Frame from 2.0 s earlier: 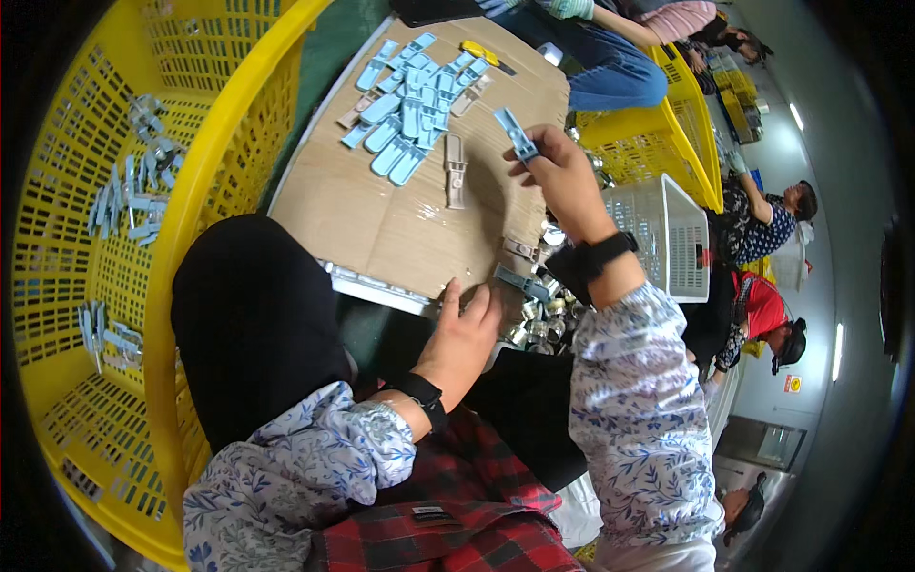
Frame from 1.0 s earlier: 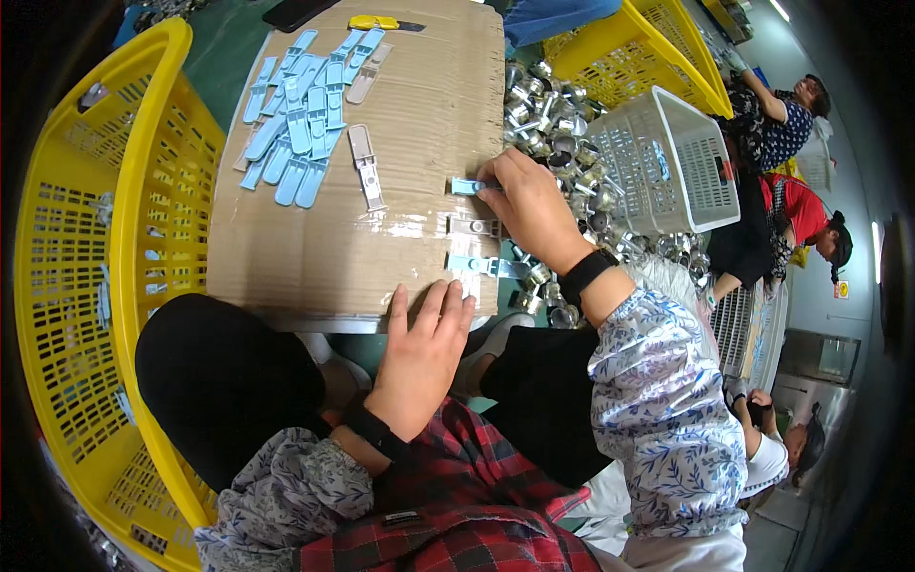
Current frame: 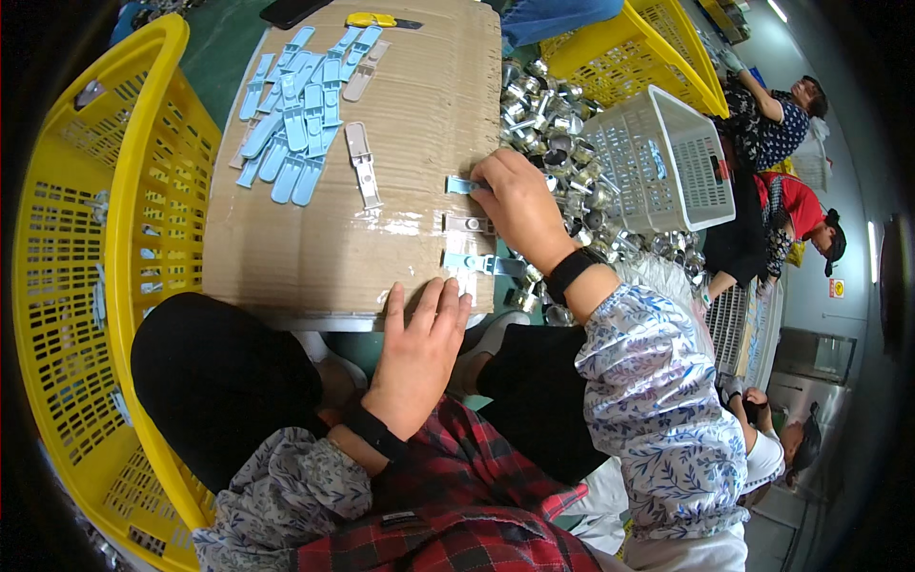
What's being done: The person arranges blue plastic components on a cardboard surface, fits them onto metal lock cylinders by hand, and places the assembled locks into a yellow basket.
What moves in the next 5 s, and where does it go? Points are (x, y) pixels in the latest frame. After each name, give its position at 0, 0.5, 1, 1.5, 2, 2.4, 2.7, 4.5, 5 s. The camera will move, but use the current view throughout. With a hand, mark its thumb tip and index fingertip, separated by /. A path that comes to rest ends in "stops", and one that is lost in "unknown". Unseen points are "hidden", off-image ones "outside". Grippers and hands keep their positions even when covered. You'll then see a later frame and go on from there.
light blue plastic clip: (482, 263) (482, 263) (478, 261) (477, 263) (472, 261) (473, 259) (464, 261) (478, 263) (478, 263)
pale pink plastic clip: (362, 164) (362, 164) (362, 164) (362, 164) (362, 164) (362, 164) (362, 164) (469, 157) (469, 154)
right hand: (476, 195)/(481, 182) (521, 203)/(525, 194) (493, 276)/(492, 253) (494, 271)/(498, 262) (492, 271)/(494, 262) (487, 274)/(488, 260) (474, 254)/(472, 233) (482, 162)/(487, 153) (481, 157)/(487, 154)

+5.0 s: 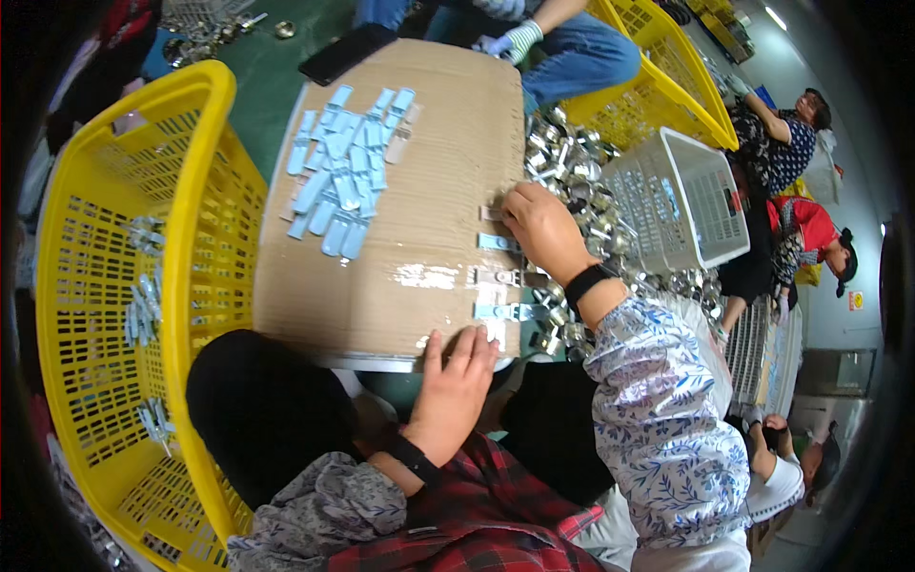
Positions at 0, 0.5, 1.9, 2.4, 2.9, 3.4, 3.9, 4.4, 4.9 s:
light blue plastic clip: hidden hidden hidden hidden hidden hidden hidden (463, 135) (495, 159)
right hand: (506, 217)/(511, 214) (513, 220)/(513, 213) (520, 197)/(520, 186) (510, 198)/(511, 187) (510, 201)/(508, 191) (507, 204)/(511, 191) (400, 227)/(402, 206) (480, 145)/(485, 134) (502, 167)/(503, 158)

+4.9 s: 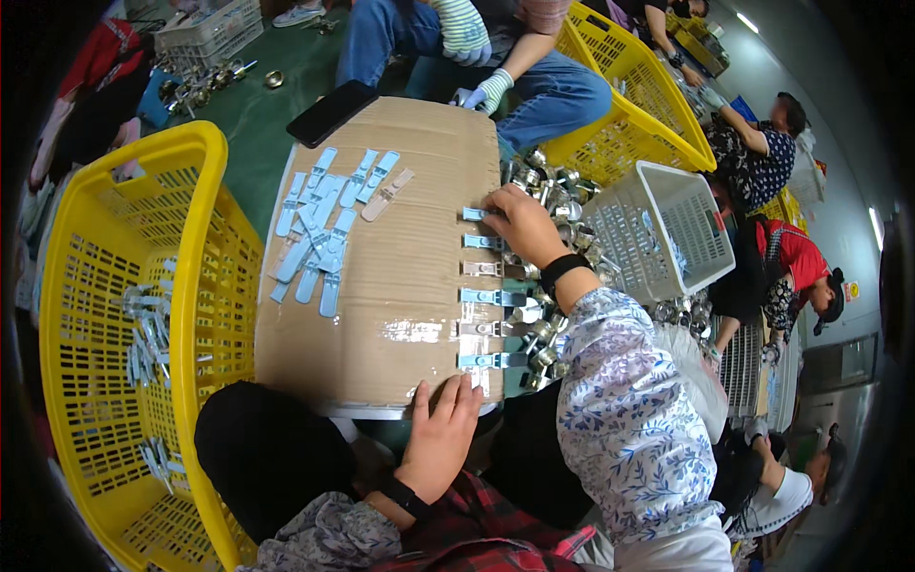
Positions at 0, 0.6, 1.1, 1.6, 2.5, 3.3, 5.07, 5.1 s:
left hand: (465, 426)/(474, 391) (464, 425)/(473, 392) (466, 423)/(476, 388) (467, 409)/(475, 379) (458, 408)/(469, 378) (460, 409)/(470, 377) (470, 405)/(477, 375) (472, 405)/(478, 375)
right hand: (489, 219)/(490, 210) (487, 217)/(487, 210) (488, 217)/(488, 211) (485, 224)/(483, 208) (543, 316)/(544, 303) (544, 310)/(542, 300) (507, 353)/(503, 298) (505, 356)/(503, 300)

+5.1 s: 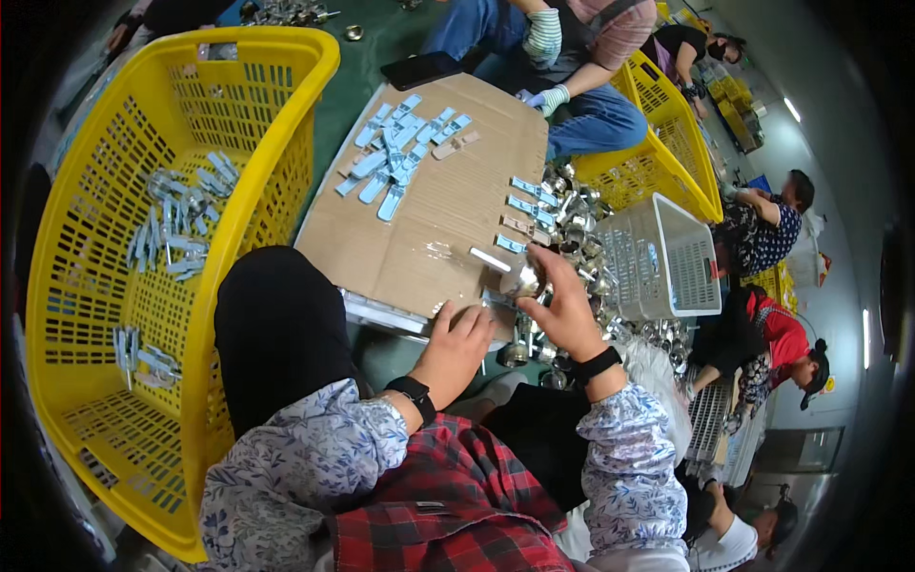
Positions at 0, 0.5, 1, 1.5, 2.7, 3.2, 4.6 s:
light blue plastic clip: (499, 299) hidden hidden hidden hidden hidden (512, 278)
metal lock cylinder with stem: (518, 276) (497, 284) (492, 286) (492, 283) hidden hidden (509, 249)
left hand: (477, 349)/(488, 322) (481, 349)/(492, 321) (475, 346)/(494, 319) (472, 343)/(493, 323) (488, 307)/(494, 296) (476, 287)/(496, 264) (513, 265)/(500, 244)
right hand: (522, 301)/(534, 247) (508, 310)/(509, 265) (502, 308)/(503, 269) (499, 305)/(504, 264) (485, 303)/(502, 256) (483, 296)/(501, 262) (519, 239)/(519, 238)

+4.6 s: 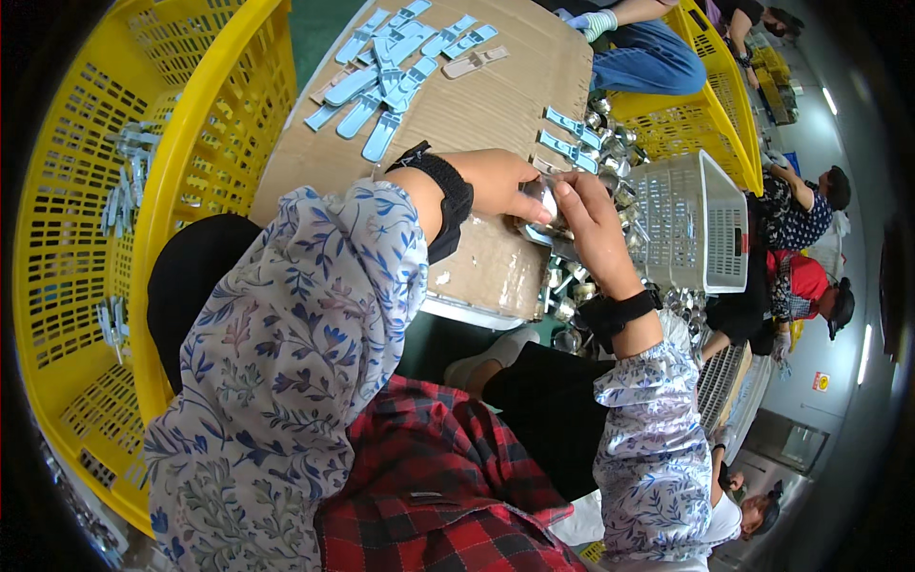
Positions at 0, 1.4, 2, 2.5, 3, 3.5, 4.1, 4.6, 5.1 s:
light blue plastic clip: (540, 236) (561, 170) hidden hidden hidden hidden hidden hidden hidden
pale pink plastic clip: hidden (546, 198) (553, 183) (562, 152) (548, 119) hidden hidden hidden hidden
light blue plastic clip: hidden hidden (558, 204) (556, 182) (547, 162) (571, 158) (559, 125) (569, 133) hidden
pale pink plastic clip: (548, 166) hidden hidden hidden hidden (531, 163) (515, 142) (523, 157) hidden
light blue plastic clip: (568, 150) hidden hidden hidden hidden hidden hidden (568, 189) hidden
metal lock cylinder with stem: (540, 200) (561, 174) (560, 168) (556, 162) (545, 137) (572, 142) (549, 137) (558, 146) (553, 132)
left hand: (546, 223)/(529, 192) (557, 135)/(573, 107) (530, 178)/(565, 133) (523, 150)/(538, 116) (541, 137)/(547, 119) (553, 140)/(578, 106) (528, 146)/(576, 100) (532, 157)/(571, 115) (540, 148)/(555, 132)
right hand: (555, 191)/(555, 187) (552, 189)/(564, 149) (536, 150)/(548, 148) (586, 141)/(588, 107) (552, 152)/(571, 135) (572, 140)/(578, 127) (555, 117)/(538, 114) (604, 111)/(598, 95) (561, 165)/(585, 129)

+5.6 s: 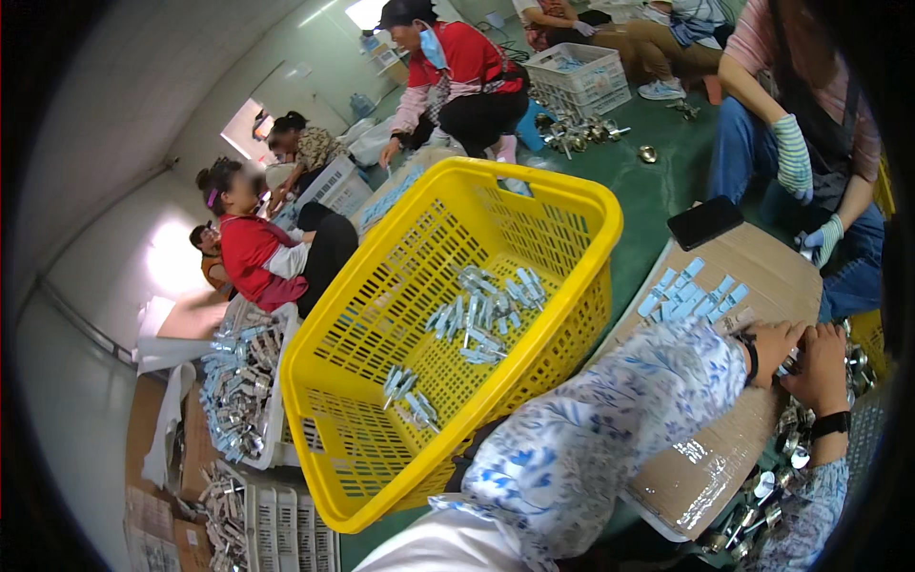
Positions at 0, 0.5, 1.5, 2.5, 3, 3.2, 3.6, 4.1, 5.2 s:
metal lock cylinder with stem: (793, 357) (800, 366) (713, 460) (620, 547) (623, 552) (630, 550) (632, 554) (641, 550) (689, 510)
left hand: (766, 382)/(795, 324) (775, 385)/(801, 327) (686, 479)/(734, 431) (582, 561)/(644, 522) (584, 569)/(643, 523) (592, 567)/(645, 520) (599, 570)/(643, 533) (623, 560)/(650, 524) (641, 545)/(682, 515)
right hand: (791, 377)/(808, 340) (796, 391)/(813, 343) (702, 493)/(737, 463) outside/(639, 551) outside/(641, 551) outside/(645, 550) (626, 570)/(652, 543) (642, 556)/(665, 533) (677, 524)/(703, 490)

